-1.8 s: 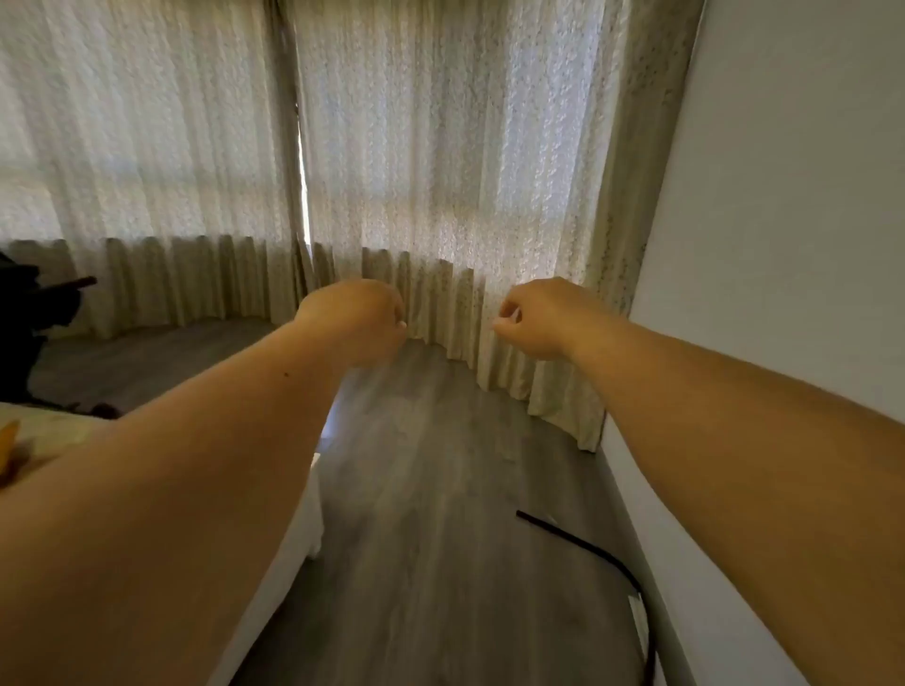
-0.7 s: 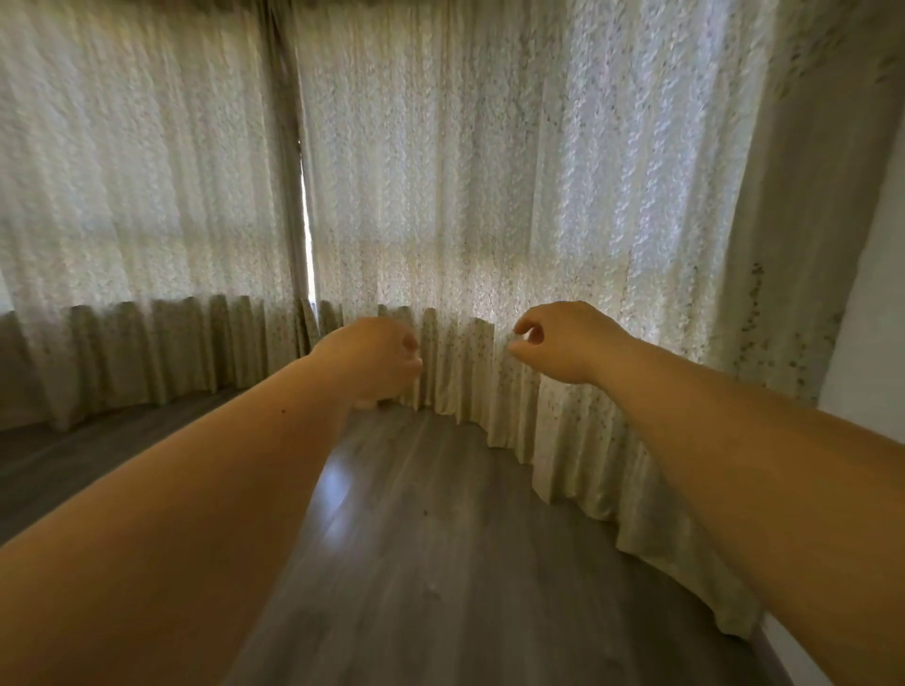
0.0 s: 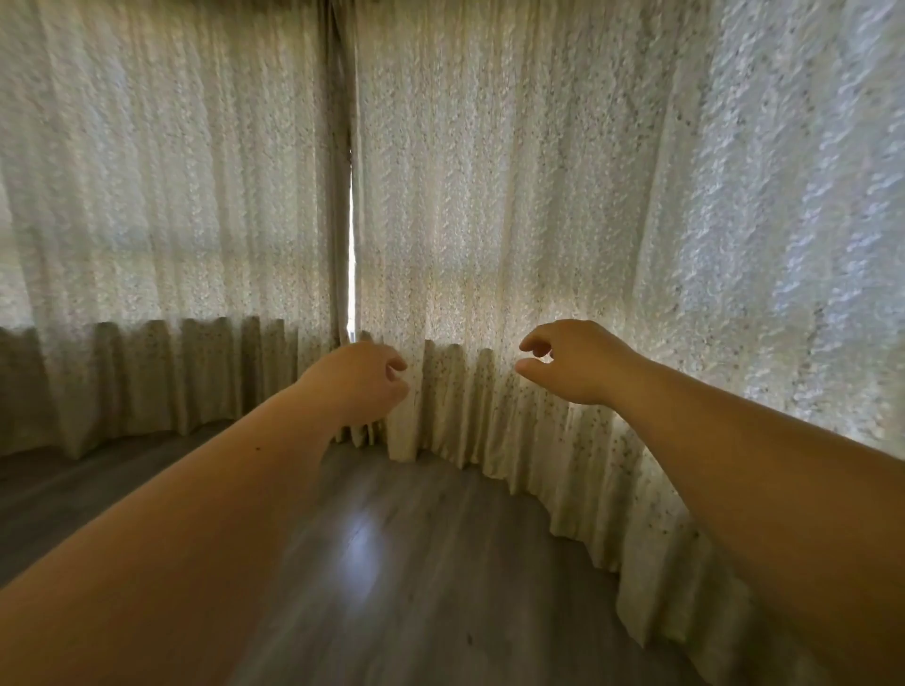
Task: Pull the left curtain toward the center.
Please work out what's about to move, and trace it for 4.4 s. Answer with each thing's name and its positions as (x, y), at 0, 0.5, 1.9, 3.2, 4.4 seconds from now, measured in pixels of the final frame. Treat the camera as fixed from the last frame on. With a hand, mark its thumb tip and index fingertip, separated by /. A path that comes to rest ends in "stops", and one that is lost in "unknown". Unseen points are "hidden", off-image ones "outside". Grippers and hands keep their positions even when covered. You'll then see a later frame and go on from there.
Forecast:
cream floral curtain panel: (177, 226) (177, 226) (177, 226) (280, 230) (214, 231)
left hand: (407, 378)/(409, 363) (336, 308)/(338, 304) (285, 262)/(281, 252) (295, 244)/(283, 234) (229, 234)/(219, 228)
right hand: (511, 360)/(516, 343) (403, 292)/(412, 285) (319, 260)/(332, 247) (299, 236)/(320, 231) (241, 222)/(259, 216)

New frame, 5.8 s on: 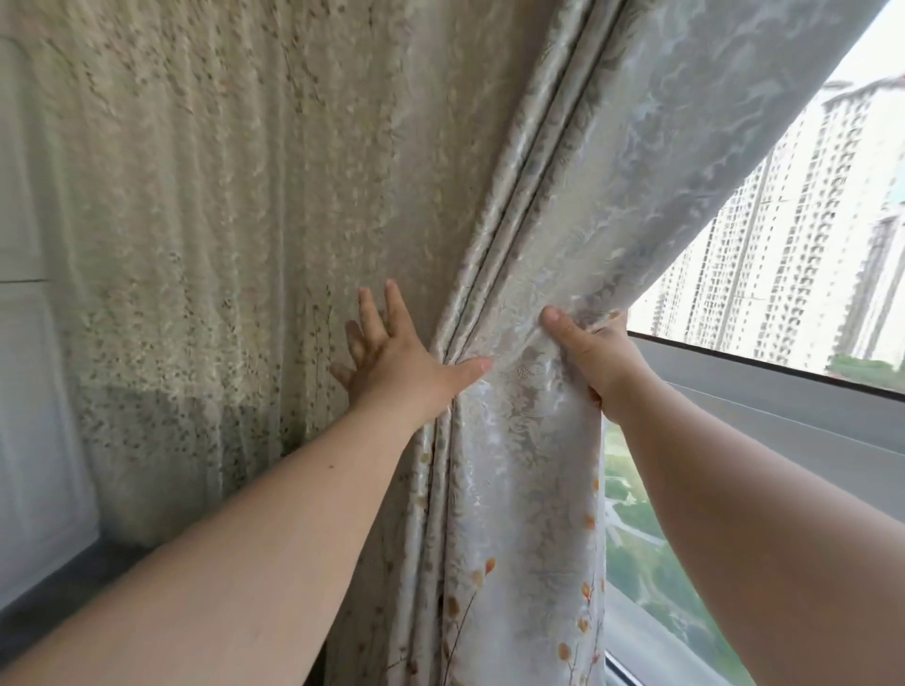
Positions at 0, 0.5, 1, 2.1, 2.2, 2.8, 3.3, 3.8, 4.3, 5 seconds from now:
cream floral curtain panel: (438, 297) (387, 283) (338, 264) (265, 254) (257, 251) (190, 245) (108, 233) (23, 236) (48, 259) (125, 289)
left hand: (491, 359)/(385, 278) (388, 319)/(318, 274) (343, 301)/(287, 273) (250, 269)/(219, 252) (244, 265)/(212, 248) (184, 252)/(139, 230) (96, 241)/(74, 223) (10, 248)/(2, 249) (45, 259)/(33, 260) (106, 293)/(78, 279)
right hand: (540, 310)/(568, 297) (424, 291)/(474, 282) (367, 272)/(400, 263) (270, 250)/(299, 245) (263, 245)/(287, 240) (202, 236)/(218, 235) (119, 226)/(131, 229) (44, 224)/(63, 226) (78, 247)/(102, 252) (126, 289)/(143, 289)

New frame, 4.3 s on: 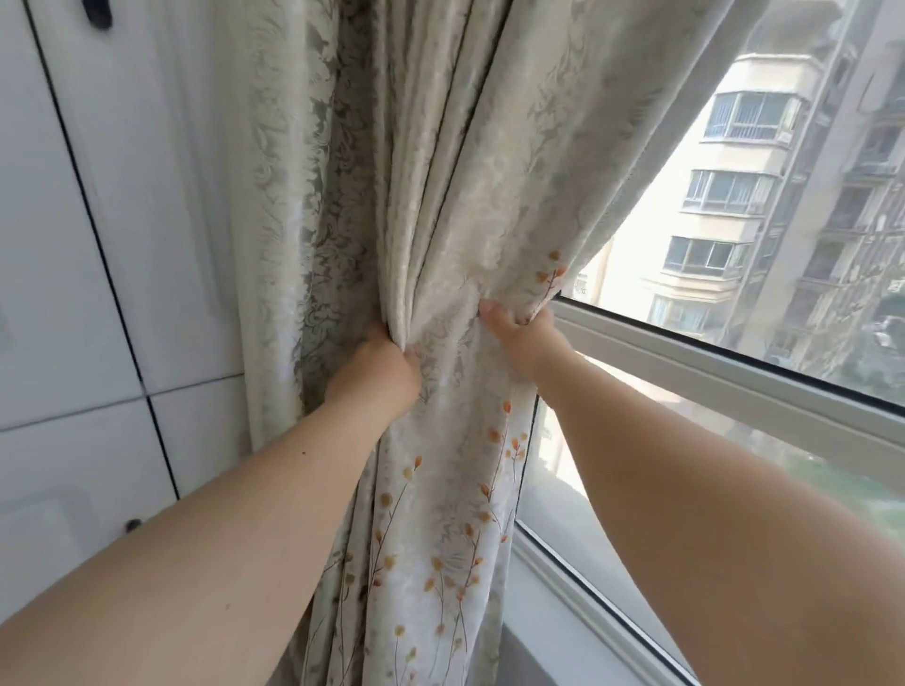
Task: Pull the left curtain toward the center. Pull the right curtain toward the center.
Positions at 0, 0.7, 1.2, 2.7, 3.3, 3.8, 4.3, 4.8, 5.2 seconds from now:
cream floral curtain panel: (417, 290) (531, 426) (579, 651) hidden hidden hidden hidden hidden hidden
left hand: (406, 339)/(383, 334) (554, 538)/(472, 429) outside unknown
right hand: (484, 298)/(525, 302) (629, 538)/(664, 511) outside unknown

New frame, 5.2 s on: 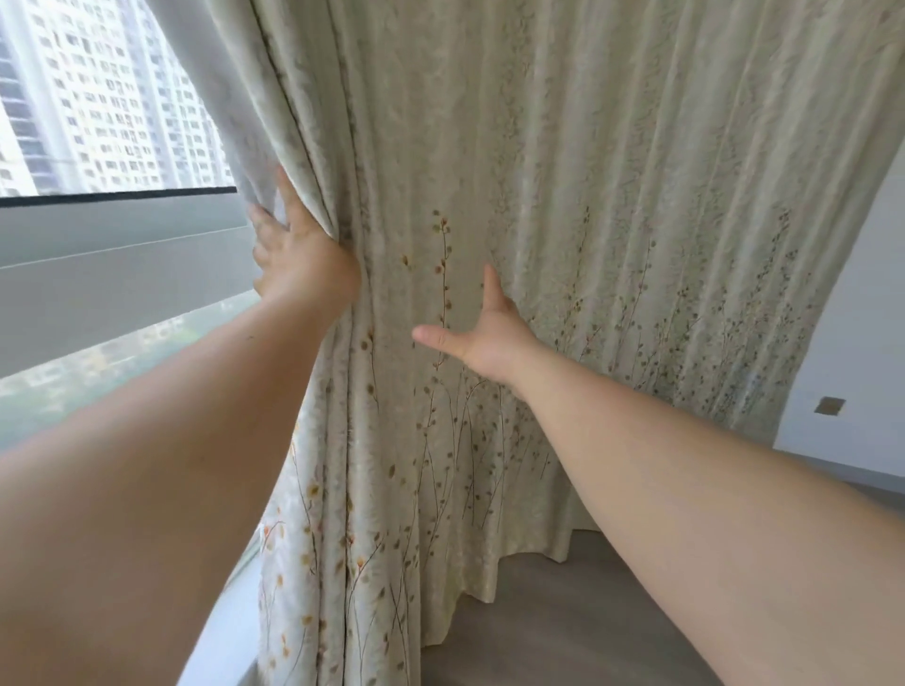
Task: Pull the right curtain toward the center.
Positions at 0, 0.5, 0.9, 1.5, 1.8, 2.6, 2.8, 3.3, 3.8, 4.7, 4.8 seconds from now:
cream floral curtain panel: (495, 269) (535, 219) (592, 238) (705, 245) (745, 246) (831, 241) (839, 229) (873, 224) (903, 223) (847, 274) (855, 269)
left hand: (327, 250)/(271, 174) (479, 212)/(463, 161) (551, 222)/(529, 194) (699, 217)/(685, 192) (740, 215)/(730, 194) (820, 214)/(820, 192) (836, 214)/(841, 193) (878, 215)/(888, 190) (879, 220)/(880, 201) (838, 265)/(830, 246) (829, 267)/(817, 252)
right hand: (410, 326)/(491, 260) (507, 229)/(567, 200) (590, 233)/(644, 212) (716, 224)/(772, 208) (746, 221)/(805, 204) (841, 212)/outside (850, 202)/(898, 183) outside outside (843, 268)/(849, 260) (835, 287)/(835, 289)

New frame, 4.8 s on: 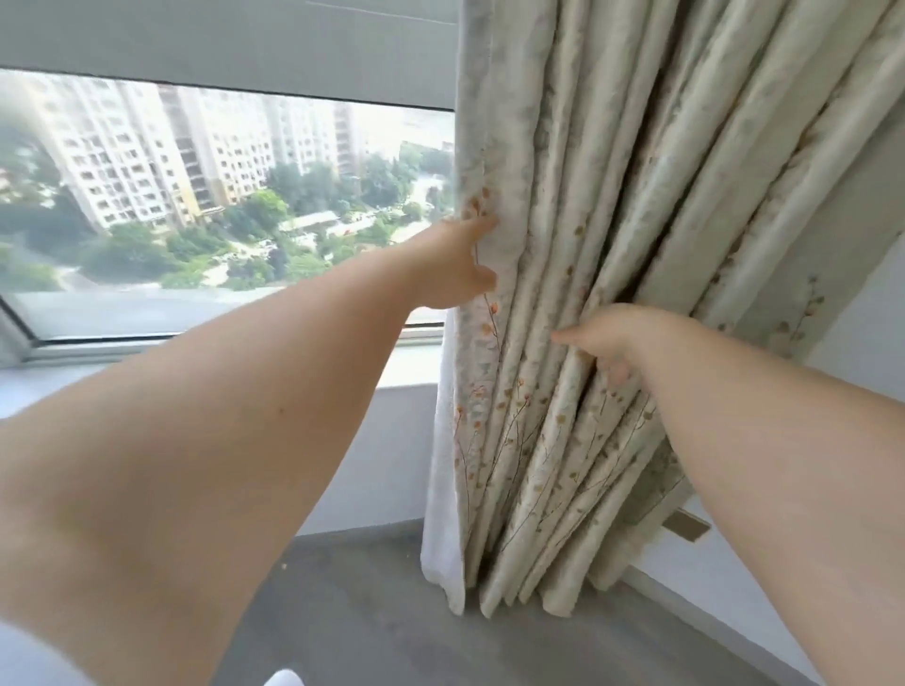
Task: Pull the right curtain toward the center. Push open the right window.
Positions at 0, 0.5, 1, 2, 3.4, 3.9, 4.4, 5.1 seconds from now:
cream floral curtain panel: (608, 283) outside hidden hidden hidden hidden hidden hidden
right hand: (548, 327)/(589, 324) outside unknown

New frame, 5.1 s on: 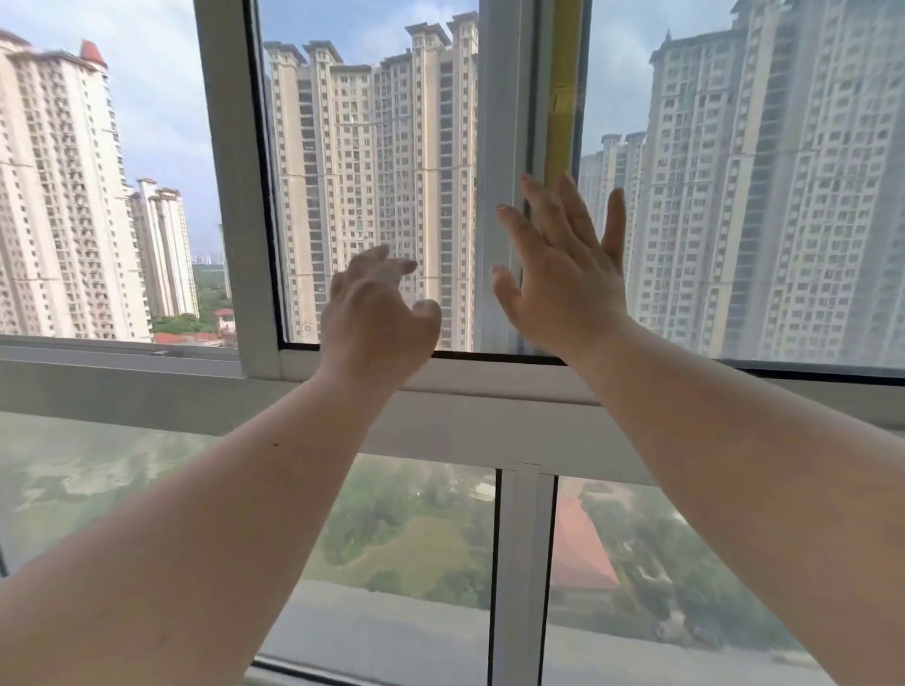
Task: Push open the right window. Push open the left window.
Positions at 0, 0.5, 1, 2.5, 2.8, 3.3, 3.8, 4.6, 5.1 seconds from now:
sliding glass window sash: (573, 177) (670, 172) (758, 173) (501, 315) hidden hidden hidden hidden hidden
left hand: (421, 292)/(406, 244) (441, 283)/(348, 258) (526, 311)/(445, 257) (31, 492)/(58, 447) unknown
right hand: (499, 263)/(508, 199) (538, 275)/(551, 206) (635, 272)/(659, 216) (114, 410)/(132, 396) outside unknown

